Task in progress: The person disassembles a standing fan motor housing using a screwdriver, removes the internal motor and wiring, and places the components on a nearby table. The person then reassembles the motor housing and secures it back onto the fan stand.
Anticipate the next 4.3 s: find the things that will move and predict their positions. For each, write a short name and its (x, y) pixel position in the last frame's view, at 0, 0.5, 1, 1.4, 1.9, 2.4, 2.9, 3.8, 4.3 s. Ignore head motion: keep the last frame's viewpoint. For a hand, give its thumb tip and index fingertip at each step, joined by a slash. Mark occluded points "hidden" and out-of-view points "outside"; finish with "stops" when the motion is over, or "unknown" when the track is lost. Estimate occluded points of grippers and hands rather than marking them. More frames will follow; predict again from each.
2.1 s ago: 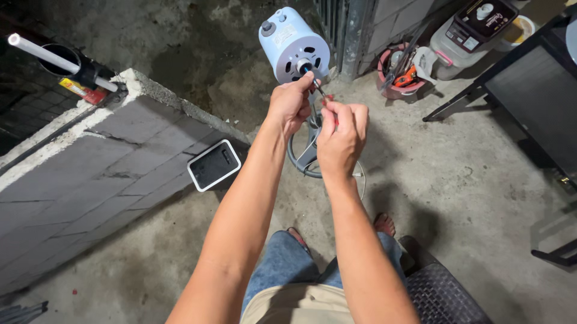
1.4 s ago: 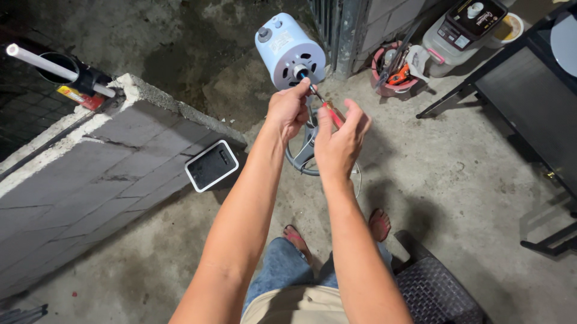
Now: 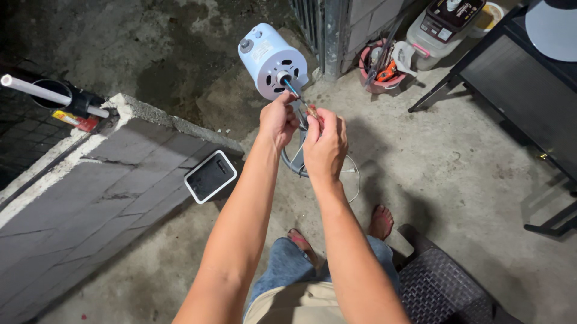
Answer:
red-handled screwdriver: (310, 110) (308, 114) (310, 115) (307, 116) (303, 117) (297, 115) (290, 114) (285, 117) (303, 122)
left hand: (287, 92)/(295, 96) (285, 89)/(294, 90) (286, 91)/(294, 93) (287, 91)/(294, 93) (286, 90)/(288, 95) (279, 92)/(285, 96) (277, 93)/(282, 94) (273, 91)/(280, 93) (281, 93)/(285, 94)
right hand: (311, 117)/(320, 109) (311, 125)/(318, 117) (317, 118)/(327, 112) (309, 121)/(323, 111) (306, 122)/(317, 112) (300, 122)/(311, 114) (292, 124)/(303, 112) (286, 124)/(292, 114) (307, 130)/(311, 124)

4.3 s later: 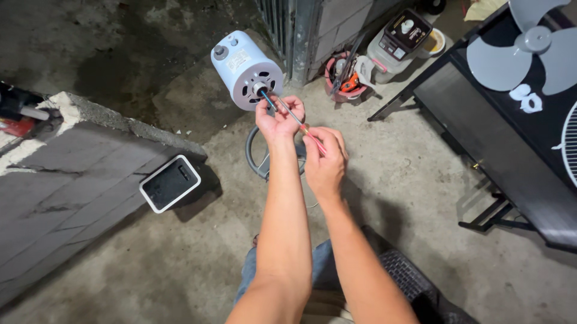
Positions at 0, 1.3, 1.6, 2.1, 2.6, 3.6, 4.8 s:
red-handled screwdriver: (304, 129) (330, 107) (332, 95) (327, 62) (298, 52) (295, 53) (322, 73)
round vented motor cover plate: (258, 86) (258, 86) (258, 86) (258, 86) (258, 86) (256, 73) (285, 86)
left hand: (266, 98)/(271, 99) (269, 96)/(273, 103) (269, 95)/(265, 100) (269, 83)/(264, 86) (268, 76)/(263, 80) (273, 76)/(269, 80) (300, 93)/(298, 96)
right hand: (308, 137)/(312, 131) (339, 110)/(340, 106) (342, 98)/(343, 94) (343, 52)/(332, 55) (287, 71)/(285, 63) (283, 70)/(284, 62) (316, 85)/(308, 81)

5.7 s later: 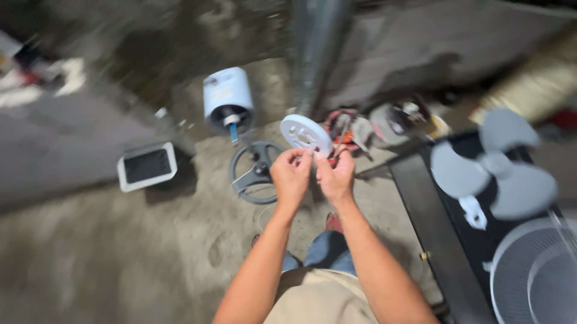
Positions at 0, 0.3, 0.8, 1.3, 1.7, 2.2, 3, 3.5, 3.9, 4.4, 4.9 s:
red-handled screwdriver: (337, 151) (408, 186) (521, 241) outside outside (524, 218) (523, 246) (524, 249) (520, 247) (525, 249) (509, 224)
round vented motor cover plate: (307, 136) (371, 156) (460, 197) (529, 214) (539, 218) (503, 212) (490, 200) stops
left hand: (308, 150)/(306, 153) (370, 171)/(365, 170) (460, 213)/(450, 213) (499, 221)/(489, 222) (511, 220)/(501, 220) (499, 201)/(487, 200) (497, 231)/(501, 225) (488, 233)/(495, 226) (491, 233)/(506, 228) (496, 228)/(501, 226) (458, 202)/(448, 209)
right hand: (318, 154)/(324, 153) (376, 177)/(381, 181) (465, 220)/(468, 226) (530, 233)/(541, 242) (528, 230)/(537, 236) (494, 224)/(497, 224) (487, 239)/(489, 240) (487, 242)/(489, 244) (480, 241)/(489, 244) (483, 242)/(491, 245) (471, 223)/(473, 221)

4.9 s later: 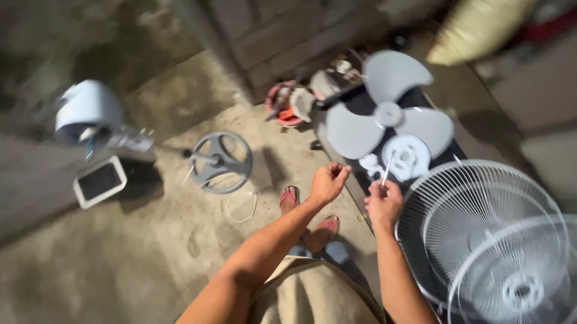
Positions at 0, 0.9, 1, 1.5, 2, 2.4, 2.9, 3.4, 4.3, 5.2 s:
red-handled screwdriver: (384, 180) (279, 171) (263, 172) (215, 168) (329, 159) (389, 158) (393, 152) (338, 168) hidden hidden
standing fan with pale blue motor housing: (90, 112) (90, 112) (90, 112) (90, 112) (90, 112) (90, 112) (90, 112) (90, 112) (122, 118) (119, 129)
left hand: (348, 168)/(343, 176) (239, 181)/(242, 186) (230, 181)/(234, 187) (188, 177)/(193, 185) (234, 155)/(237, 162) (276, 147)/(276, 155) (255, 144)/(257, 152) (189, 142)/(192, 145) (48, 123)/(50, 123) (61, 121)/(67, 115)
right hand: (372, 184)/(378, 180) (296, 172)/(300, 164) (282, 173)/(287, 165) (245, 172)/(249, 162) (337, 161)/(346, 158) (387, 165)/(397, 163) (394, 160)/(410, 155) (234, 122)/(233, 111) outside (60, 113)/(60, 105)

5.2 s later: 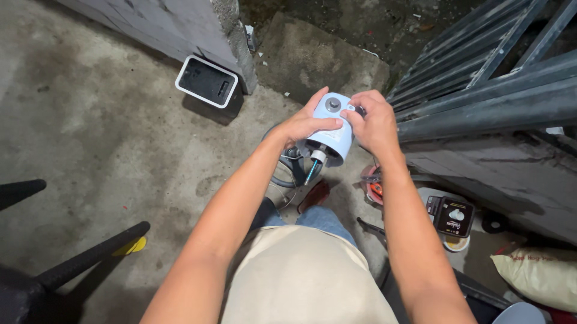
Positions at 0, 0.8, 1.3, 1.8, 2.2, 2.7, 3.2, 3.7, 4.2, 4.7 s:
small dark grey control knob: (334, 104) (332, 103) (336, 102) (338, 102) (341, 100) (340, 100) (363, 87) (378, 105) hidden hidden
left hand: (339, 125)/(325, 89) (338, 125)/(326, 88) (337, 127)/(326, 88) (339, 127)/(327, 89) (339, 127)/(327, 89) (342, 130)/(330, 92) (341, 132)/(330, 93) (349, 125)/(336, 89) (350, 129)/(342, 93) (348, 130)/(343, 96)
right hand: (344, 112)/(352, 105) (328, 109)/(337, 94) (330, 100)/(335, 95) (330, 103)/(336, 93) (341, 113)/(331, 93) (343, 114)/(331, 98) (361, 98)/(351, 81) (369, 117)/(365, 107) (344, 113)/(359, 114) (347, 113)/(359, 115)

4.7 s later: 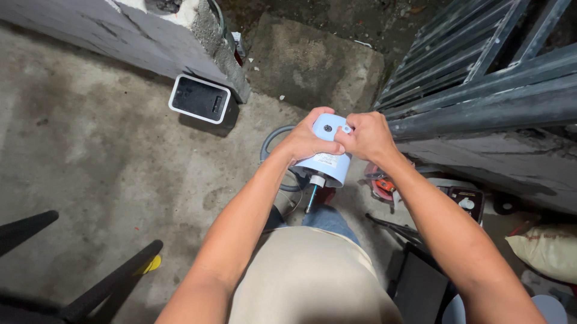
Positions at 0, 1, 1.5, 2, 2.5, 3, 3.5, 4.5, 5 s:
standing fan with pale blue motor housing: (327, 149) (331, 150) (338, 145) (343, 144) (343, 142) (342, 148) (342, 151) (331, 146) (333, 148)
left hand: (340, 151)/(333, 112) (344, 151)/(335, 110) (358, 152)/(336, 105) (361, 150)/(344, 110) (359, 147)/(345, 110) (359, 158)/(340, 113) (360, 160)/(340, 116) (334, 147)/(312, 120) (336, 145)/(325, 118)
right hand: (339, 131)/(351, 130) (355, 116)/(356, 122) (354, 135)/(349, 124) (357, 138)/(353, 129) (355, 140)/(353, 130) (360, 139)/(348, 130) (353, 142)/(349, 133) (341, 141)/(334, 119) (344, 141)/(334, 119)

